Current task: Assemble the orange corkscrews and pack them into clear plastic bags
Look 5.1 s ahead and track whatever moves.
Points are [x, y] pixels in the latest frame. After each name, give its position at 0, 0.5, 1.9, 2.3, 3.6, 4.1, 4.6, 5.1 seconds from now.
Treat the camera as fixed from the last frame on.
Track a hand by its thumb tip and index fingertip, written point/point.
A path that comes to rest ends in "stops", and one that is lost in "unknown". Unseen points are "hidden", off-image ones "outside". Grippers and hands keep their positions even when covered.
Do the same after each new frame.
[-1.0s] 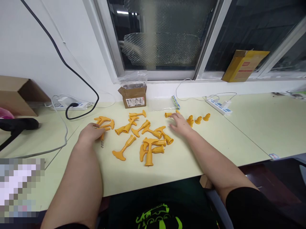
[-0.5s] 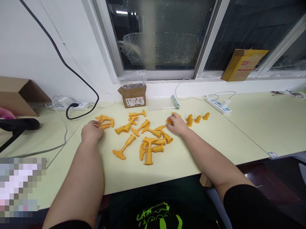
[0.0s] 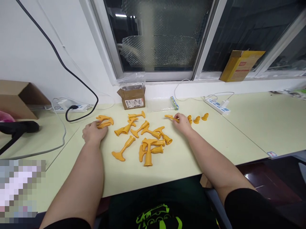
orange T-handle corkscrew: [171, 118] [159, 121] [150, 130] [148, 129] [90, 121] [94, 129] [96, 130] [95, 132]
orange corkscrew cap: [176, 120] [169, 120] [160, 131] [162, 129] [202, 110] [199, 117] [197, 118] [195, 120]
left hand: [108, 127]/[100, 123] [136, 128]/[138, 120] [150, 132]/[148, 128] [144, 123]/[146, 122] [97, 125]/[85, 118] [101, 133]/[92, 130] [100, 135]/[94, 131] [108, 123]/[102, 118]
right hand: [175, 120]/[175, 119] [167, 118]/[170, 119] [159, 127]/[161, 133] [159, 132]/[156, 129] [198, 110]/[201, 108] [199, 117]/[202, 115] [196, 123]/[199, 120] [168, 138]/[170, 136]

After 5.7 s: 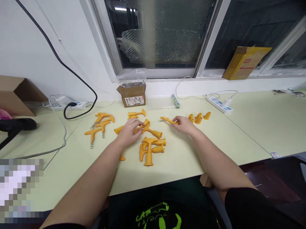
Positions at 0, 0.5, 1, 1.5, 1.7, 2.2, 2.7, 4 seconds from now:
orange T-handle corkscrew: [168, 120] [154, 128] [151, 127] [146, 122] [136, 116] [106, 121] [112, 126] [112, 127]
orange T-handle corkscrew: [152, 131] [152, 131] [152, 131] [152, 131] [152, 131] [152, 131] [152, 131] [173, 115]
orange corkscrew cap: [176, 123] [166, 128] [163, 127] [164, 125] [168, 124] [183, 122] hidden hidden
orange corkscrew cap: [158, 134] [158, 134] [158, 134] [158, 134] [158, 134] [158, 134] [158, 134] [178, 119]
left hand: [142, 129]/[145, 127] [146, 131]/[151, 127] [144, 126]/[145, 120] [144, 125]/[143, 120] [134, 118]/[133, 115] [111, 125]/[106, 120] [114, 129]/[111, 122] [131, 132]/[131, 128]
right hand: [172, 126]/[173, 123] [163, 125]/[160, 128] [160, 130]/[158, 126] [162, 129]/[159, 124] [167, 126]/[166, 123] [184, 123]/[184, 119] [169, 124]/[168, 120] [175, 119]/[175, 118]

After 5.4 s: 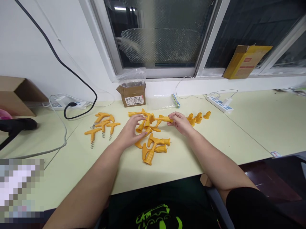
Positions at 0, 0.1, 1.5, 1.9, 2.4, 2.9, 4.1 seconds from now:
orange T-handle corkscrew: [156, 119] [153, 126] [142, 125] [120, 117] [123, 125] stops
orange corkscrew cap: [167, 119] [165, 125] [161, 122] [175, 118] [183, 118] hidden [185, 117]
orange corkscrew cap: [160, 119] [160, 119] [160, 119] [160, 119] [160, 119] [160, 119] [166, 130]
left hand: [146, 131]/[145, 120] [148, 132]/[151, 126] [143, 121]/[137, 120] [122, 113]/[115, 115] [125, 124]/[123, 122] [125, 127]/[126, 124] [149, 132]/[154, 125]
right hand: [168, 117]/[170, 117] [164, 121]/[167, 121] [162, 129]/[154, 122] [173, 119]/[174, 117] [181, 120]/[182, 117] [171, 120]/[168, 115] [161, 124]/[160, 127]

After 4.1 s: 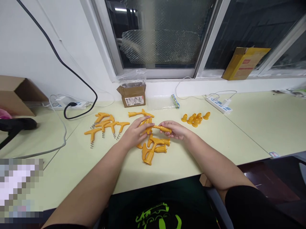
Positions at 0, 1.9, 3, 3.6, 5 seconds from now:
orange T-handle corkscrew: [155, 127] [108, 122] [113, 120] stops
orange T-handle corkscrew: [142, 124] [142, 124] [136, 127] [133, 121] [144, 125]
orange T-handle corkscrew: [160, 141] [160, 141] [159, 141] [161, 130] hidden
orange corkscrew cap: [165, 130] [184, 120] stops
orange corkscrew cap: [139, 129] [139, 129] hidden [131, 122] [158, 128]
orange corkscrew cap: [166, 142] [166, 142] [165, 140] [170, 127] hidden
left hand: [149, 132]/[154, 125] [113, 123]/[107, 122] [139, 129]/[138, 128] [137, 122]/[133, 120] [152, 131]/[147, 118]
right hand: [161, 124]/[160, 127] [184, 119]/[185, 117] [165, 144]/[162, 138] [168, 130]/[168, 127] [155, 133]/[154, 127]

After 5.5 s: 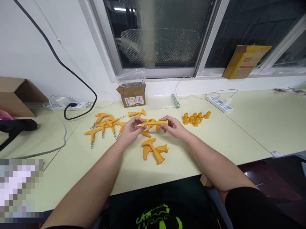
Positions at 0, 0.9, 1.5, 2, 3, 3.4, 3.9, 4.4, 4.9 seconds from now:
orange T-handle corkscrew: [148, 123] [122, 122] [130, 126] [127, 125] hidden hidden hidden [126, 125] [126, 125]
orange T-handle corkscrew: [147, 132] [147, 132] [147, 132] [147, 132] [143, 121] [136, 119] [150, 125] [150, 128] [149, 129]
orange corkscrew cap: [163, 122] [179, 118] [182, 119] stops
orange corkscrew cap: [148, 130] [148, 130] [148, 130] [148, 130] [150, 124] [145, 123] [158, 129] [164, 132] [160, 126]
left hand: [148, 126]/[143, 123] [126, 118]/[125, 118] [132, 126]/[130, 124] [128, 126]/[128, 126] [139, 123]/[142, 121] [128, 117]/[128, 116] [144, 124]/[146, 117] [148, 129]/[148, 124] [149, 130]/[151, 127]
right hand: [161, 125]/[159, 122] [180, 122]/[177, 117] [180, 122]/[180, 119] [186, 120]/[184, 117] [166, 124]/[164, 120] [162, 127]/[160, 121] [161, 127]/[160, 126] [164, 128]/[162, 128] [165, 127]/[157, 124]

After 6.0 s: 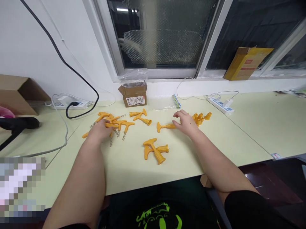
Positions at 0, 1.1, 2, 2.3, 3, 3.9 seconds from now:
orange T-handle corkscrew: [163, 127] [156, 124] [150, 125] [149, 125] [148, 124] [115, 132]
orange corkscrew cap: [171, 126] [167, 128] [164, 128] [161, 127] [165, 127] [179, 120]
left hand: [114, 129]/[109, 123] [149, 134]/[152, 126] [149, 124]/[144, 120] [147, 123]/[143, 120] [147, 128]/[144, 128] [120, 133]/[114, 130]
right hand: [174, 121]/[173, 117] [163, 122]/[163, 124] [159, 130]/[159, 128] [159, 127]/[157, 124] [160, 130]/[160, 128] [177, 121]/[177, 120]

